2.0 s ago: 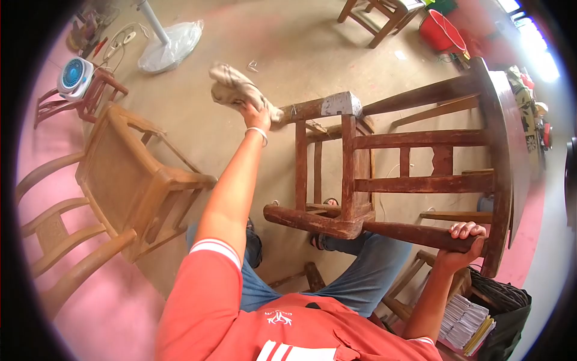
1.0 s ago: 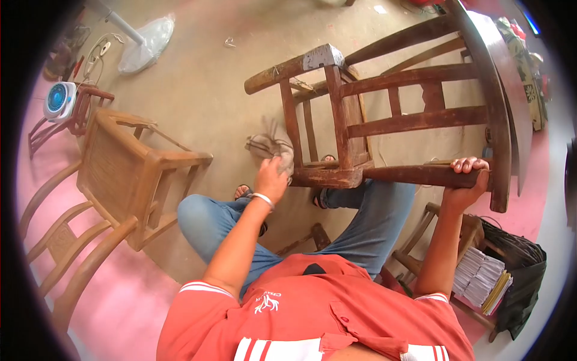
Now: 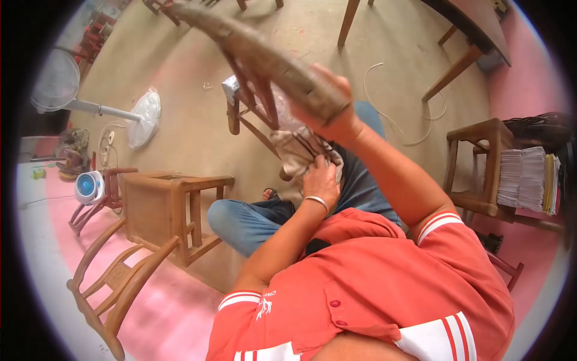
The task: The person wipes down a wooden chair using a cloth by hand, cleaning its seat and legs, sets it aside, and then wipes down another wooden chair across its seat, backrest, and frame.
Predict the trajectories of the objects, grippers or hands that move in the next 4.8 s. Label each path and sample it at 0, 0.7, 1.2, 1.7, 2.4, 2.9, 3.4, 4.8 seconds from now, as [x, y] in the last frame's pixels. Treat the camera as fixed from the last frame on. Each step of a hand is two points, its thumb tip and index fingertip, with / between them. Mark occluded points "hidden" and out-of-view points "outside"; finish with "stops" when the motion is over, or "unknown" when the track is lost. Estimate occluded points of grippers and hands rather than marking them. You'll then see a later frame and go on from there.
dark worn wooden chair: [270, 99] [236, 141] [231, 183] [240, 178] [239, 155] [225, 140] [224, 135] [224, 129]
beige striped cloth: [302, 153] [277, 174] [307, 227] [309, 174] [298, 108] [267, 141] [240, 95] [235, 90]
left hand: [330, 175]/[327, 166] [311, 164]/[311, 157] [304, 214]/[292, 200] [270, 261]/[262, 234] [161, 164]/[153, 165] [160, 164]/[153, 163] [160, 165]/[149, 162] [160, 168]/[146, 162]
right hand: [288, 104]/[298, 83] [248, 162]/[253, 141] [248, 226]/[232, 204] [307, 166]/[305, 158] [291, 102]/[297, 93] [290, 158]/[281, 151] [244, 117]/[235, 95] [240, 88]/[232, 75]

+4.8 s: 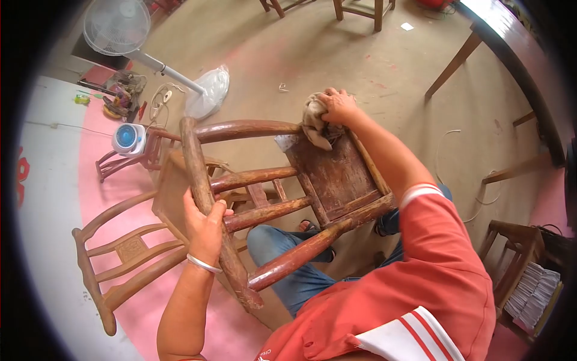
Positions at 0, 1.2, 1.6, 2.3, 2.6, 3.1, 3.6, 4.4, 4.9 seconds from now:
dark worn wooden chair: [305, 180] [293, 193] [288, 194] [298, 210] [297, 204] [285, 195] [282, 203] [300, 194] [291, 198]
beige striped cloth: [320, 120] [310, 146] [220, 138] [279, 178] [243, 171] [277, 204] [292, 186] [259, 236] [302, 171]
left hand: [221, 201]/[203, 183] [220, 201]/[202, 184] [220, 201]/[202, 184] [209, 190]/[203, 183] [205, 188]/[204, 183] [210, 188]/[207, 184] [211, 190]/[203, 186] [207, 185]/[212, 187] [202, 184]/[208, 187]
right hand: [326, 120]/[322, 101] [317, 164]/[312, 151] [230, 158]/[223, 128] [288, 183]/[284, 159] [257, 174]/[258, 154] [287, 226]/[280, 202] [297, 201]/[301, 185] [291, 260]/[301, 251] [301, 164]/[311, 156]

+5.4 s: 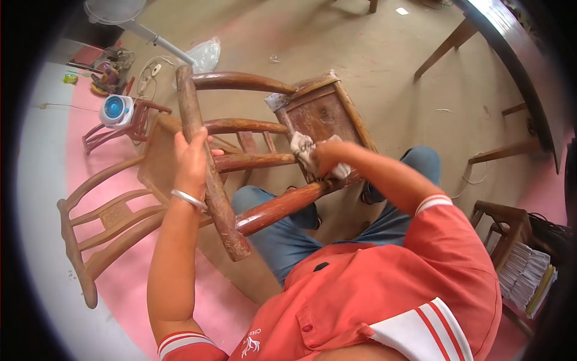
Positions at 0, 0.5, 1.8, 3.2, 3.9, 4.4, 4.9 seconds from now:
dark worn wooden chair: [288, 135] [299, 137] [314, 164] [454, 283] [338, 321] stops
beige striped cloth: [313, 155] [340, 121] [347, 192] [445, 224] [412, 214] [306, 150] [82, 295]
light brown carved wooden chair: [153, 180] [153, 180] [153, 180] [153, 180] [153, 180] [163, 182] [161, 170]
left hand: [202, 126]/[199, 127] [205, 127]/[201, 128] [212, 130]/[211, 131] [437, 189]/[435, 177] [176, 242]/[162, 224] [77, 262]/[84, 255] [76, 265]/[78, 255]
right hand: [323, 169]/[317, 158] [353, 138]/[348, 128] [349, 194]/[347, 184] [473, 218]/[461, 204] [426, 209]/[413, 201] [304, 158]/[309, 148] [93, 296]/[80, 285]

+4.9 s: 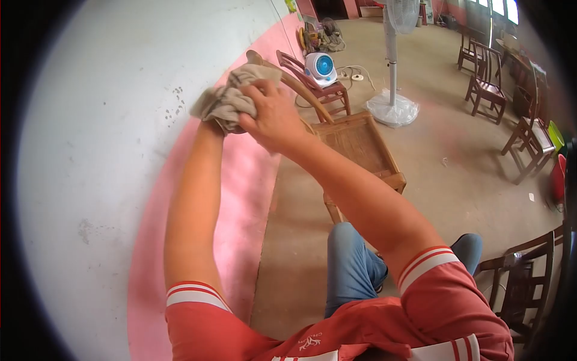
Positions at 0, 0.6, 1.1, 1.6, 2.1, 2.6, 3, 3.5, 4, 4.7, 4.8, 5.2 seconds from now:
beige striped cloth: [233, 97] [345, 141] [308, 130] [273, 143] [309, 88] [327, 84] [199, 246] [378, 251] [366, 179] [370, 196] [370, 220] [397, 166]
light brown carved wooden chair: [338, 144] [341, 153] [353, 195] [362, 192] [352, 196] [340, 198] [349, 194] [380, 195] [368, 194] [373, 190] [375, 187] [380, 188]
left hand: [250, 82]/[255, 84] [265, 118]/[256, 115] [269, 249]/[246, 227] [275, 285]/[245, 256] [279, 309]/[243, 279] [280, 311]/[244, 279] [290, 318]/[257, 290] [313, 323]/[277, 290] [316, 325]/[276, 289] [312, 322]/[276, 290] [316, 321]/[281, 292] [315, 321]/[283, 290]
right hand: [246, 118]/[248, 92] [351, 150]/[348, 139] [318, 170]/[327, 153] [287, 201]/[285, 169] [330, 112]/[336, 100] [332, 84]/[324, 70] [241, 309]/[219, 279] [366, 251]/[355, 230] [363, 199]/[362, 181] [368, 213]/[370, 187] [370, 236]/[366, 218] [404, 166]/[406, 147]

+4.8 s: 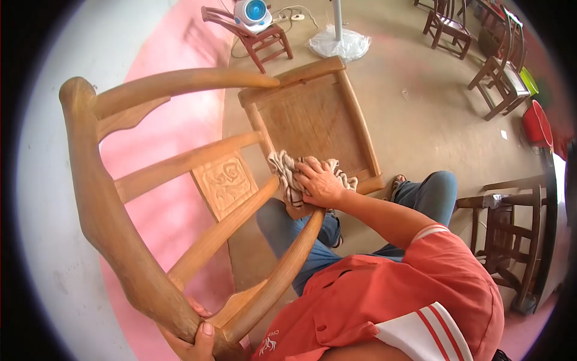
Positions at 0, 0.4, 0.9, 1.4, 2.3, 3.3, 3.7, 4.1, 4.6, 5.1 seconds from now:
beige striped cloth: [302, 176] [326, 111] [348, 122] [311, 102] [293, 174] [313, 166] [258, 168] [358, 130] [277, 182] [334, 158]
light brown carved wooden chair: [266, 158] [274, 157] [269, 158] [262, 160] [250, 173] [272, 191] [313, 121] [300, 108] [289, 107] [294, 104]
left hand: [207, 327]/[179, 297] [207, 326]/[179, 296] [208, 330]/[181, 298] [217, 332]/[191, 302] [213, 332]/[190, 302] [206, 319]/[185, 283] [156, 142]/[166, 141] [165, 76]/[167, 86] [159, 63]/[162, 72] [160, 61]/[164, 72]
right hand: [305, 194]/[296, 175] [335, 110]/[336, 87] [356, 115]/[360, 96] [292, 129]/[290, 112] [304, 190]/[299, 180] [337, 159]/[333, 143] [282, 205]/[273, 173] [380, 131]/[380, 126] [287, 174]/[293, 171] [322, 153]/[321, 159]

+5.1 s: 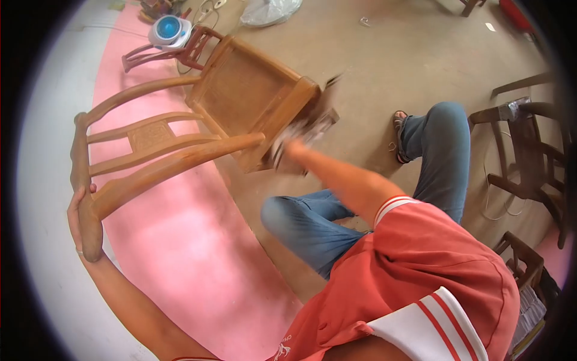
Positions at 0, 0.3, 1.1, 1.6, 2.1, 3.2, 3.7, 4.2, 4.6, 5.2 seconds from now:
beige striped cloth: [305, 131] [289, 167] [316, 160] [322, 79] [313, 95] [311, 45] [337, 111] [327, 77] [309, 65] [342, 132]
light brown carved wooden chair: [212, 117] [215, 115] [226, 104] [220, 106] [223, 103] [236, 102] [244, 92] [244, 88] [246, 94] [238, 111]
left hand: [80, 187]/[89, 188] [99, 197]/[105, 188] [287, 129]/[274, 99] [267, 156]/[263, 125] [290, 87]/[263, 82] [275, 89]/[263, 76] stops
right hand: [287, 133]/[292, 138] [289, 150]/[289, 149] [327, 143]/[318, 148] [299, 80]/[297, 81] [304, 99]/[305, 92] [286, 48]/[297, 40] [328, 122]/[335, 117] [317, 67]/[323, 68] [308, 58]/[304, 63] [338, 133]/[336, 134]

